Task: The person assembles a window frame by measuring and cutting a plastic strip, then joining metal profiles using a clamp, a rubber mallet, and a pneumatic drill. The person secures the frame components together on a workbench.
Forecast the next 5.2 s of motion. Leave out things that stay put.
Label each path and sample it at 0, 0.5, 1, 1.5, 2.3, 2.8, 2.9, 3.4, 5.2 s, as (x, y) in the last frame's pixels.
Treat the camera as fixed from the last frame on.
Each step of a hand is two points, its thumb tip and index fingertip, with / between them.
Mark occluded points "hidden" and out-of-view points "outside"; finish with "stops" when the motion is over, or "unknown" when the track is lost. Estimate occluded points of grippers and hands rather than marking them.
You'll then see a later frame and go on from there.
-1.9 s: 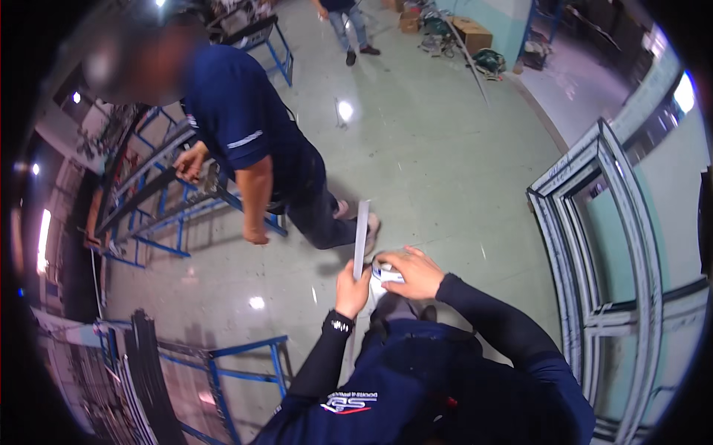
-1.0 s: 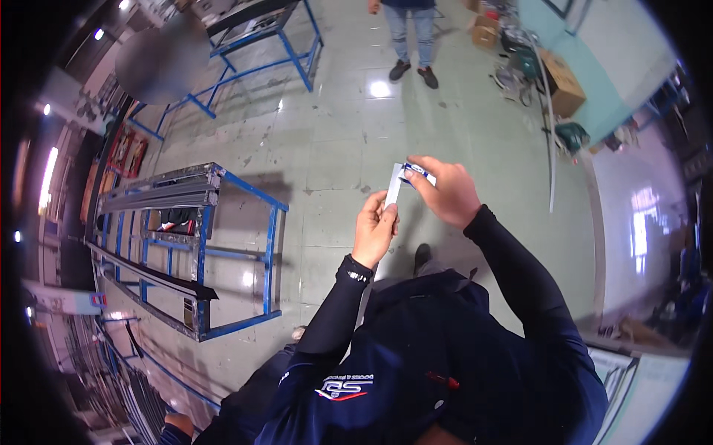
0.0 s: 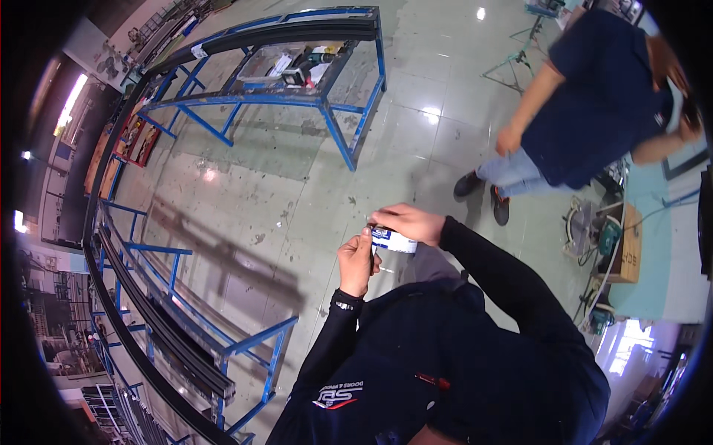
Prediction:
long thin white plastic strip: (371, 258) (317, 192) (301, 111) (304, 96) (325, 142) (325, 123) (331, 115) (309, 110) (290, 21)
white and blue printed tape roll: (393, 239) (327, 85) (338, 55) (303, 43) (339, 52) (350, 61) (338, 59) (335, 50) hidden
left hand: (366, 229)/(373, 250) (350, 94)/(352, 109) (323, 57)/(324, 65) (319, 58)/(318, 59) (338, 58)/(328, 66) (346, 55)/(344, 63) (349, 61)/(344, 68) (326, 65)/(324, 66) (287, 21)/(286, 19)
right hand: (373, 220)/(370, 227) (313, 80)/(316, 77) (333, 47)/(347, 55) (315, 37)/(316, 45) (295, 49)/(292, 53) (335, 57)/(339, 63) (323, 57)/(322, 64) (344, 49)/(336, 48) (295, 29)/(284, 19)

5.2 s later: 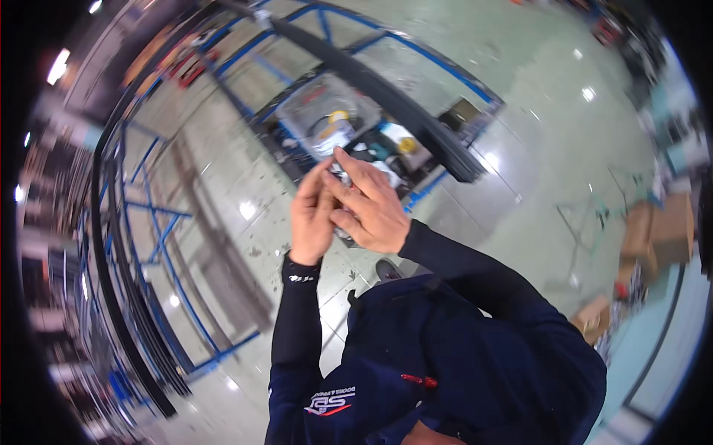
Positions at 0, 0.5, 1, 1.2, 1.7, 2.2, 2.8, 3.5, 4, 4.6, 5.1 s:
long thin white plastic strip: (335, 184) (355, 237) (598, 274) (648, 279) (532, 298) (533, 281) (531, 257) (510, 236) (486, 214) stops
right hand: (336, 213)/(325, 176) (362, 272)/(349, 273) (616, 302)/(613, 281) (603, 322)/(604, 315) (541, 332)/(540, 334) (546, 320)/(545, 321) (537, 284)/(540, 279) (529, 266)/(530, 273) (510, 238)/(510, 256) (499, 237)/(500, 256) (504, 235)/(505, 254)

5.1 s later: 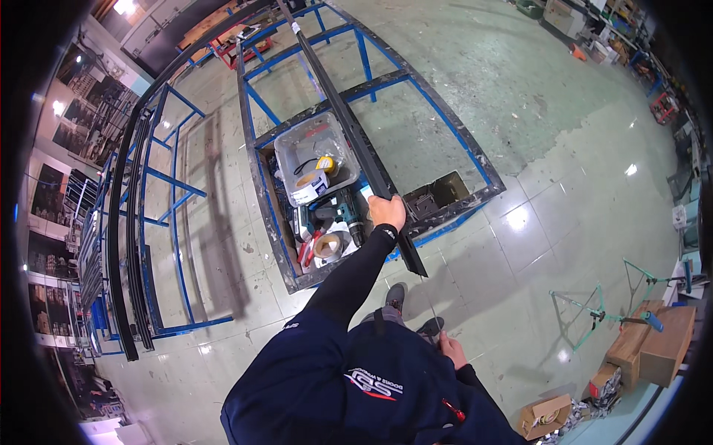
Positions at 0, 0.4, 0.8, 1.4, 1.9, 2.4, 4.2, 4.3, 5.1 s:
right hand: (444, 333)/(440, 350) (445, 341)/(440, 356) (450, 344)/(444, 357) (439, 329)/(436, 346) (443, 330)/(439, 345) (444, 342)/(439, 354) (450, 352)/(447, 366) (449, 352)/(446, 367) (437, 332)/(432, 348)

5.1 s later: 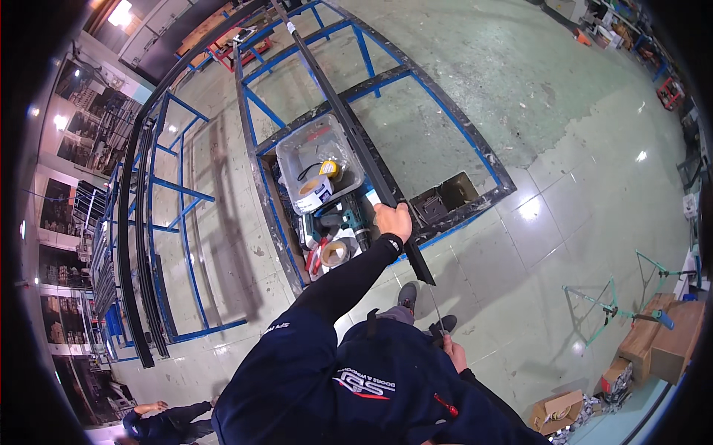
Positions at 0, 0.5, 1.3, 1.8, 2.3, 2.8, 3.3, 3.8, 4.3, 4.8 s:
long thin white plastic strip: (439, 311) (443, 333) (433, 310) (462, 373) (499, 424) (542, 356) (584, 206) (546, 75) (482, 21) outside
left hand: (399, 205)/(385, 210) (382, 202)/(371, 198) (394, 199)/(379, 201) (442, 305)/(443, 303) (492, 376)/(493, 367) (400, 392)/(393, 392) (494, 282)/(488, 288) (340, 180)/(320, 204) (361, 20)/(349, 25) (368, 10)/(368, 14)
right hand: (447, 336)/(442, 351) (450, 344)/(444, 355) (444, 339)/(442, 352) outside outside (524, 410)/(522, 417) (581, 278)/(580, 290) (568, 118)/(573, 129) (478, 23)/(486, 27) outside

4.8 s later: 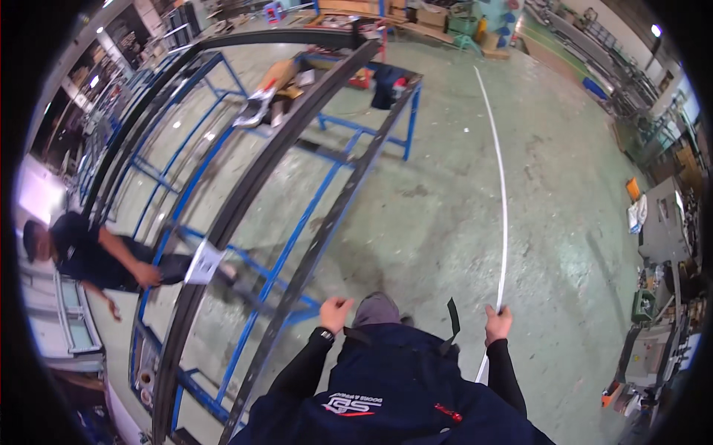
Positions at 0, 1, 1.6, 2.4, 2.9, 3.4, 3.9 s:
long thin white plastic strip: (505, 239) (468, 35) outside hidden hidden hidden hidden
left hand: (348, 301)/(343, 304) (427, 83)/(423, 90) (390, 26)/(390, 30) (433, 30)/(435, 34) (494, 67)/(493, 70) (509, 103)/(508, 104) (519, 187)/(520, 188)
right hand: (486, 306)/(491, 314) (485, 53)/(488, 60) outside (390, 19)/(391, 20) (440, 48)/(441, 51) (456, 89)/(451, 94) (430, 155)/(425, 154)

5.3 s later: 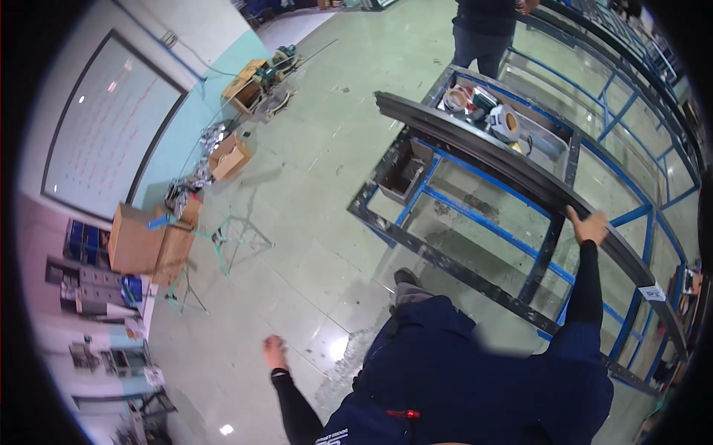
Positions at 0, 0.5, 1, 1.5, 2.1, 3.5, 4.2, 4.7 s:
long black ribbed metal profile: (625, 68) (625, 68) (625, 68) (625, 68) (625, 68) (625, 68) (555, 33) (541, 29)
left hand: (279, 331)/(281, 331) (261, 241)/(263, 242) (308, 121)/(308, 126) (350, 102)/(348, 104) (383, 55)/(383, 60) (456, 55)/(453, 59) (503, 15)/(504, 19) (500, 9)/(498, 12)
right hand: (573, 207)/(593, 207) (342, 89)/(339, 88) (384, 70)/(391, 71) (408, 40)/(420, 44) (415, 16)/(420, 19) (525, 30)/(525, 33) (604, 56)/(604, 55) (621, 74)/(621, 79)

